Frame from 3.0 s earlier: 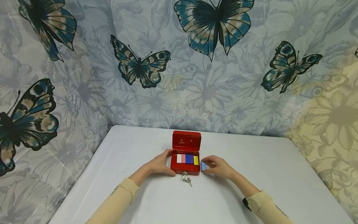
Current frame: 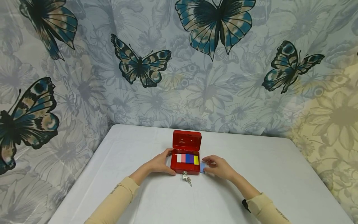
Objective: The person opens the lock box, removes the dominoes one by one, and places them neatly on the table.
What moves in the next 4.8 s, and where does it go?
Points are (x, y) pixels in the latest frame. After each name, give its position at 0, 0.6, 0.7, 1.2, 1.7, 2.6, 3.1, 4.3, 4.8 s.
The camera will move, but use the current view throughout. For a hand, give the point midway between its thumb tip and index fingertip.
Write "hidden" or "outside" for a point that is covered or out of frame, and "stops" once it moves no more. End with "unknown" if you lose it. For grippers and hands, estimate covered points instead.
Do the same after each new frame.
right hand: (208, 165) (210, 157) (210, 156) (200, 153) (192, 153) (184, 158) (182, 160) stops

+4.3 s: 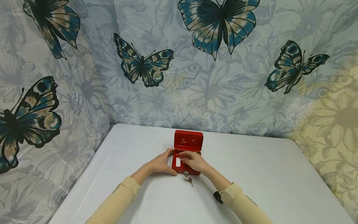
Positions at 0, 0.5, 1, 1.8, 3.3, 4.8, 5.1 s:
white domino: (178, 162) (176, 162) (176, 163) (176, 164) (179, 161) (196, 160) (202, 162)
right hand: (185, 158) (183, 160) (182, 162) (181, 164) (183, 162) (201, 161) (206, 162)

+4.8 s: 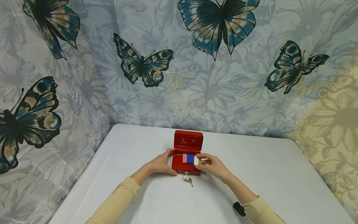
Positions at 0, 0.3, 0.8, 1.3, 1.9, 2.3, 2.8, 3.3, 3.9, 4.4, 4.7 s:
white domino: (196, 161) (202, 162) (209, 164) (210, 166) (210, 168) stops
right hand: (201, 161) (206, 162) (214, 164) (215, 168) (214, 170) (213, 170) (214, 170) (214, 170) (214, 169) (215, 168) (216, 166)

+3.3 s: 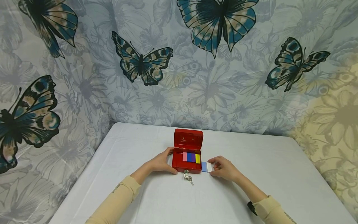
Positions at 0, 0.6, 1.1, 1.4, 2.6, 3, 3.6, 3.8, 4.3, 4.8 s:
right hand: (214, 168) (214, 168) (215, 166) (216, 164) (212, 155) (206, 154) (198, 153) (196, 155) (191, 158) (188, 159)

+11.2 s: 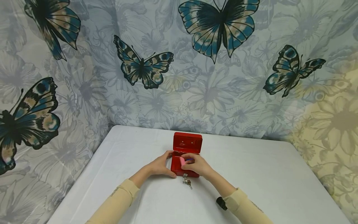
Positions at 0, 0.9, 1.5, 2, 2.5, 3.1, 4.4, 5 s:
pink domino: (182, 161) (194, 162) (206, 165) (212, 168) (214, 171) stops
right hand: (186, 163) (198, 163) (211, 165) (216, 170) (218, 172) stops

